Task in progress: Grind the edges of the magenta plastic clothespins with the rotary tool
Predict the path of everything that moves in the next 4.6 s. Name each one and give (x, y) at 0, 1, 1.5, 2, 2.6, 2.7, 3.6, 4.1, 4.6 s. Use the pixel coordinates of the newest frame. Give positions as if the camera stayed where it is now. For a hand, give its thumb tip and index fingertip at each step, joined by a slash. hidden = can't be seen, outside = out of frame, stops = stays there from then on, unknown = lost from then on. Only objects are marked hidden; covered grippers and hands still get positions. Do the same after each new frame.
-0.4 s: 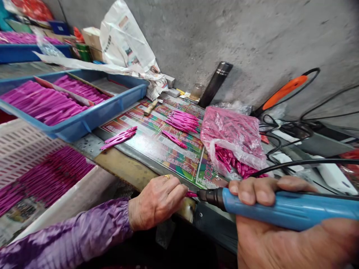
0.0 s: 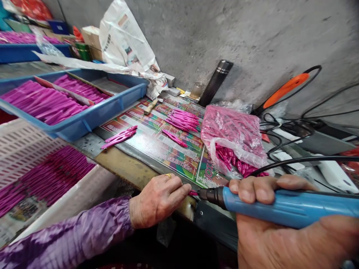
blue rotary tool: (289, 208) (296, 213) (298, 213) (296, 213) (297, 216) (297, 216) (313, 232) (323, 266) (297, 246)
magenta plastic clothespin: (190, 193) (191, 195) (190, 194) (191, 195) (190, 194) (190, 195) (189, 192) (171, 198) (163, 206)
left hand: (185, 192)/(191, 189) (183, 193)/(191, 191) (185, 194)/(188, 193) (185, 197)/(191, 192) (184, 196)/(192, 192) (184, 197)/(192, 193) (185, 193)/(187, 193) (173, 199)/(174, 205) (176, 211)/(170, 215)

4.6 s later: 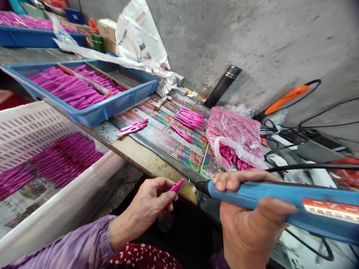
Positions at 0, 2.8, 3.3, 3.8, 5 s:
blue rotary tool: (289, 205) hidden (255, 210) (246, 206) hidden
magenta plastic clothespin: (173, 190) (171, 202) (174, 197) (175, 195) (178, 194)
left hand: (186, 193)/(178, 198) (185, 200)/(177, 202) (186, 195)/(178, 200) stops

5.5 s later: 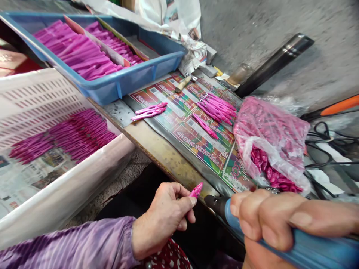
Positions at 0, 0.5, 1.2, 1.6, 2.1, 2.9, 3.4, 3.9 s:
blue rotary tool: hidden (319, 254) (295, 239) hidden outside hidden hidden outside
magenta plastic clothespin: (193, 195) (193, 194) (194, 194) (193, 192) (186, 184) hidden hidden hidden
magenta plastic clothespin: (205, 126) (205, 126) (205, 126) (205, 126) (205, 126) (205, 126) (210, 132) (211, 144)
left hand: (194, 198)/(193, 203) (194, 197)/(193, 203) (194, 199)/(194, 203) (193, 195)/(193, 201) (185, 183)/(181, 191) (192, 127)/(193, 130) (205, 130)/(204, 134) (208, 146)/(209, 147)

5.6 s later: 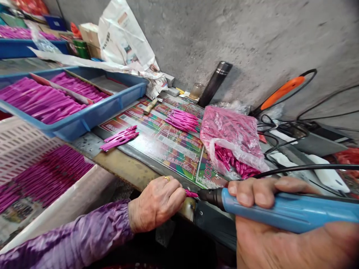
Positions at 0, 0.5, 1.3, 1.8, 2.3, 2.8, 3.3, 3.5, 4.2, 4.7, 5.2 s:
blue rotary tool: (289, 211) (287, 212) (287, 218) (288, 218) (289, 219) (290, 220) (288, 219) (286, 215) stops
left hand: (185, 194)/(182, 202) (185, 194)/(190, 190) (184, 195)/(190, 191) (183, 196)/(190, 191) (184, 196)/(190, 192) (186, 197)/(190, 191) (185, 195)/(186, 194) (185, 195)/(185, 197) (186, 195)/(189, 191) stops
right hand: outside/(281, 193) outside/(279, 196) (336, 188)/(281, 201) (336, 190)/(283, 202) (345, 190)/(282, 201) outside/(282, 202) outside/(281, 203) outside/(277, 199) outside/(281, 202) (354, 200)/(282, 204) (356, 195)/(278, 200)

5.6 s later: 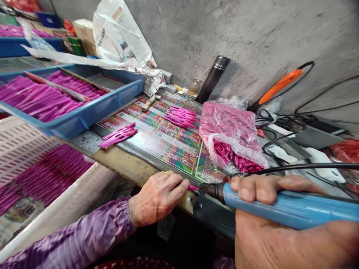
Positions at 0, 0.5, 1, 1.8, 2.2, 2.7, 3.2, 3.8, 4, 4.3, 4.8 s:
blue rotary tool: (290, 208) (319, 236) (317, 235) (313, 247) (288, 251) (262, 243) (244, 233) (212, 213) (216, 211) (219, 221) (206, 214)
magenta plastic clothespin: (190, 188) (185, 190) (186, 192) (179, 196) (167, 205) (166, 213) (169, 207) (172, 203) stops
left hand: (184, 188)/(190, 185) (183, 190)/(185, 189) (181, 192)/(184, 193) (181, 197)/(186, 198) (179, 208)/(172, 209) (180, 207)/(171, 212) (180, 204)/(172, 212) stops
right hand: (342, 187)/(282, 192) outside/(308, 213) unknown

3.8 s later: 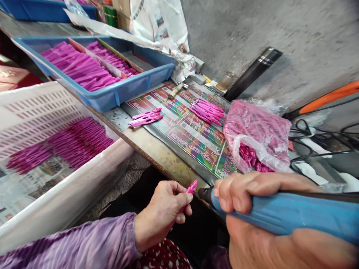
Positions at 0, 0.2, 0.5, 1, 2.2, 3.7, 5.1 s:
blue rotary tool: (283, 213) (289, 212) (288, 223) (273, 213) (254, 194) (353, 231) hidden
bunch of magenta clothespins: (207, 111) (207, 111) (207, 111) (207, 111) (207, 111) (207, 111) (196, 139)
left hand: (197, 196)/(190, 199) (197, 196)/(190, 199) (194, 194)/(190, 198) (193, 195)/(190, 199) (190, 195)/(189, 199) (199, 112)/(196, 114) (211, 129)/(208, 125)

